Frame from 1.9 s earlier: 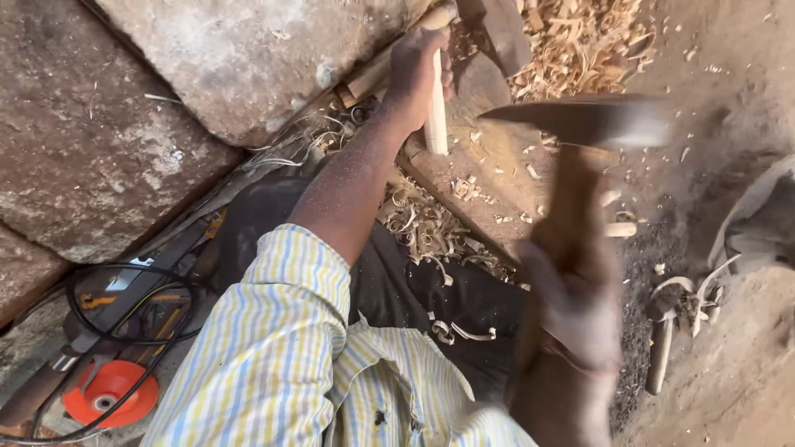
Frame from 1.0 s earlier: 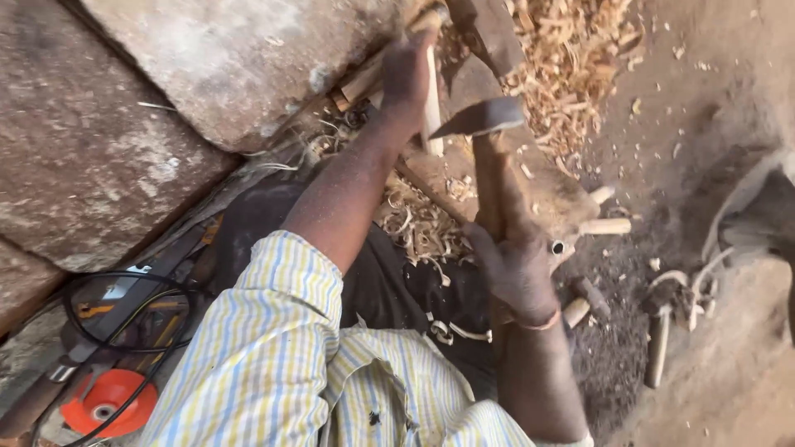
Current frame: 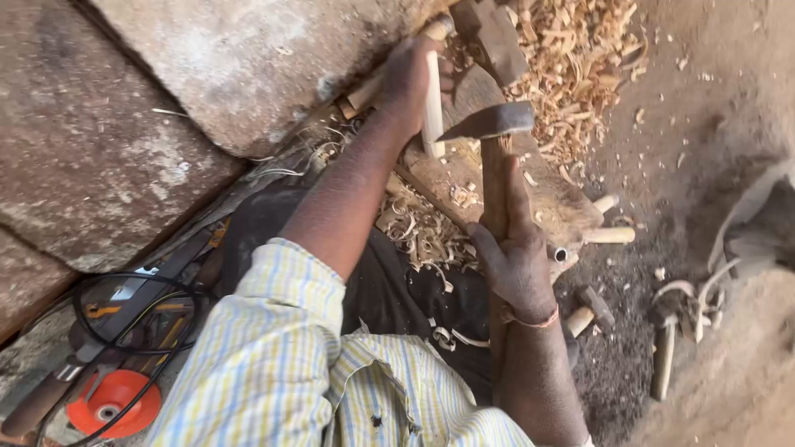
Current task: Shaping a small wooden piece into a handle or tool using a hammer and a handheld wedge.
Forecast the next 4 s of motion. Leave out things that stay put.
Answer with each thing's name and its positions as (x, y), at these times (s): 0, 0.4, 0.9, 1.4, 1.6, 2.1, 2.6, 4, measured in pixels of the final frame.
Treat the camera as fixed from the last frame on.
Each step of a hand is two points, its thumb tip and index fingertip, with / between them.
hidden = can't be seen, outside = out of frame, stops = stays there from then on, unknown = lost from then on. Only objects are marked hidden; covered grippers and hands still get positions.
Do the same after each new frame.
adze with wooden handle: (496, 171) (563, 202) (517, 226) (516, 221) (510, 215) (505, 213) (520, 217) (509, 190)
pale wooden handle piece: (432, 106) (426, 103) (424, 111) (438, 121) (427, 118) (430, 111) (437, 125) (442, 121)
left hand: (425, 37)/(428, 41) (426, 40)/(432, 49) (444, 74)/(449, 60) (465, 102)/(455, 96) (459, 98)/(447, 93) (443, 85)/(453, 66) (462, 74)/(457, 86) (463, 75)/(458, 89)
right hand: (476, 228)/(516, 154) (499, 239)/(553, 176) (501, 267)/(524, 210) (489, 260)/(523, 198) (485, 254)/(522, 191) (484, 261)/(504, 193) (494, 268)/(537, 200) (481, 244)/(527, 164)

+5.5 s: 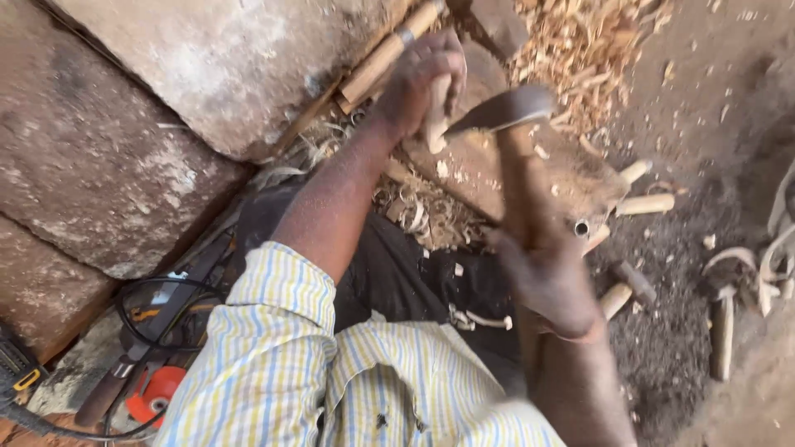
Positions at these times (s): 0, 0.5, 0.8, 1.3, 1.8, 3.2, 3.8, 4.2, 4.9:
adze with wooden handle: (519, 168) (520, 166) (484, 172) (502, 182) (586, 195) (502, 179) (529, 163) (627, 188) (552, 178)
pale wooden handle piece: (436, 112) (438, 107) (435, 105) (438, 102) (434, 102) (434, 92) (434, 102) (436, 105) (435, 112)
left hand: (457, 59)/(455, 69) (461, 57)/(456, 67) (453, 60)/(449, 67) (455, 36)/(457, 52) (454, 50)/(450, 66) (443, 10)/(463, 39) (459, 51)/(452, 60) (461, 54)/(453, 64) (469, 59)/(459, 61)
right hand: (511, 238)/(557, 162) (513, 238)/(557, 152) (479, 235)/(503, 161) (487, 240)/(516, 172) (522, 247)/(575, 178) (488, 236)/(514, 167) (493, 238)/(528, 154) (543, 249)/(619, 169) (509, 238)/(562, 152)

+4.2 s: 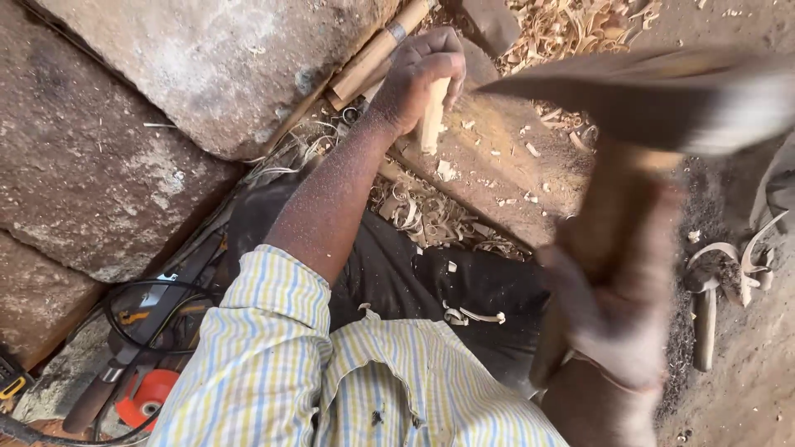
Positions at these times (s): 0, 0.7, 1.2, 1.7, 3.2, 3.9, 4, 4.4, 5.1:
adze with wooden handle: (621, 199) (550, 189) (571, 201) (576, 200) (498, 182) (625, 191) (606, 188) (602, 186) (522, 178)
left hand: (459, 64)/(451, 73) (467, 69)/(456, 71) (476, 69)/(462, 69) (477, 70)/(463, 73) (464, 45)/(456, 58) (463, 59)/(457, 67) (462, 59)/(453, 69) (467, 58)/(457, 68) (458, 51)/(448, 61)
right hand: (540, 257)/(614, 181) (507, 247)/(561, 166) (521, 252)/(588, 182) (505, 254)/(538, 185) (488, 240)/(517, 171) (549, 254)/(636, 184) (531, 247)/(608, 174) (537, 246)/(619, 172) (505, 241)/(538, 171)

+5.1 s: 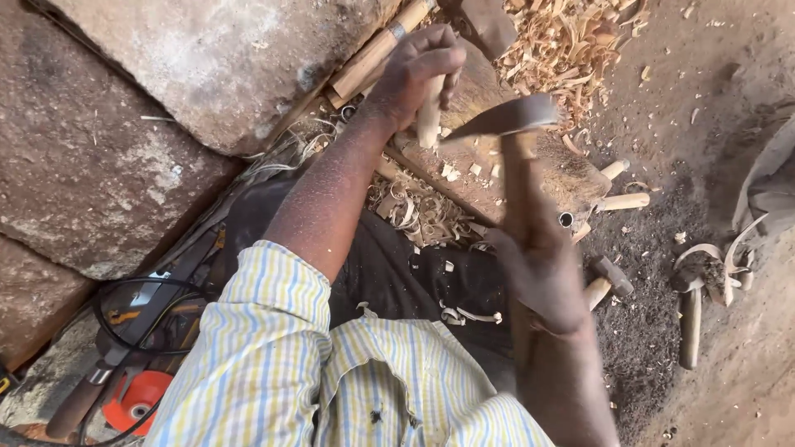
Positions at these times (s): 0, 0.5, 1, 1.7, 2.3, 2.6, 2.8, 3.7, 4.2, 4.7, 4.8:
adze with wooden handle: (522, 176) (516, 165) (498, 181) (491, 169) (520, 172) (480, 174) (519, 193) (516, 195) (512, 196) (511, 188) (529, 186)
pale wooden handle piece: (430, 109) (432, 110) (433, 105) (432, 109) (430, 108) (429, 106) (435, 102) (443, 146) (445, 124) stops
left hand: (461, 52)/(450, 62) (465, 62)/(452, 71) (460, 48)/(459, 57) (464, 61)/(452, 70) (459, 64)/(448, 70) (455, 61)/(448, 67) (463, 51)/(452, 31) (420, 159)/(415, 142) (458, 129)/(469, 101) (466, 66)/(463, 79) (471, 73)/(465, 82)
right hand: (504, 239)/(537, 170) (499, 235)/(530, 162) (480, 234)/(508, 173) (514, 230)/(561, 158) (492, 240)/(520, 167) (484, 235)/(505, 163) (504, 247)/(532, 184) (496, 240)/(523, 174) (489, 246)/(515, 182) (494, 240)/(524, 176) (501, 241)/(539, 172)

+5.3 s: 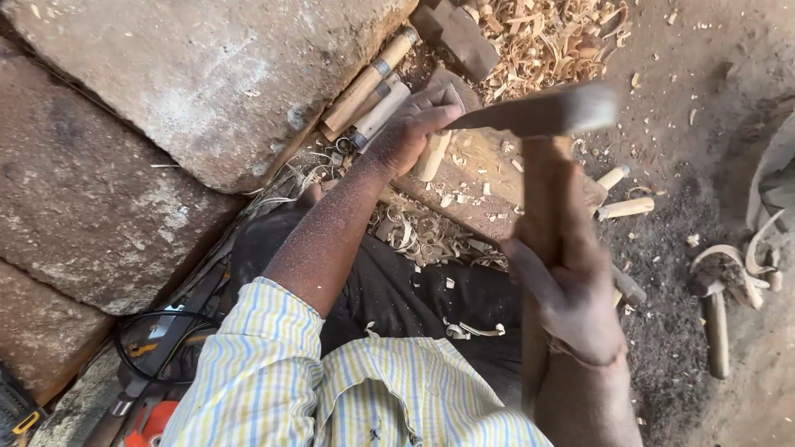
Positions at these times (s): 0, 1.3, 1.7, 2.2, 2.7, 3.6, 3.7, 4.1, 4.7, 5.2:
adze with wooden handle: (544, 186) (574, 214) (559, 211) (543, 206) (524, 194) (528, 198) (555, 209) (529, 193) (544, 209) (569, 225)
right hand: (512, 254)/(567, 173) (534, 271)/(611, 202) (518, 264)/(577, 193) (518, 270)/(568, 199) (519, 258)/(578, 184) (511, 267)/(560, 184) (523, 275)/(570, 195) (506, 253)/(557, 177) (510, 267)/(560, 192) (507, 270)/(555, 197)

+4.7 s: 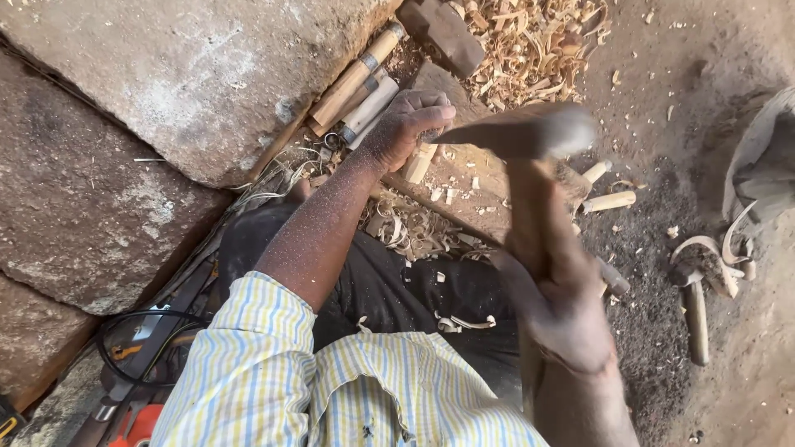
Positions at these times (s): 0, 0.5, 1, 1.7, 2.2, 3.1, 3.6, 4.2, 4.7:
adze with wooden handle: (529, 201) (553, 217) (535, 204) (502, 192) (520, 192) (502, 191) (525, 191) (525, 199) (542, 205)
right hand: (498, 260)/(544, 183) (495, 262)/(539, 188) (504, 265)/(557, 188) (519, 272)/(585, 215) (492, 256)/(535, 186) (511, 261)/(574, 195) (503, 260)/(550, 184) (501, 256)/(550, 172) (510, 265)/(561, 196)

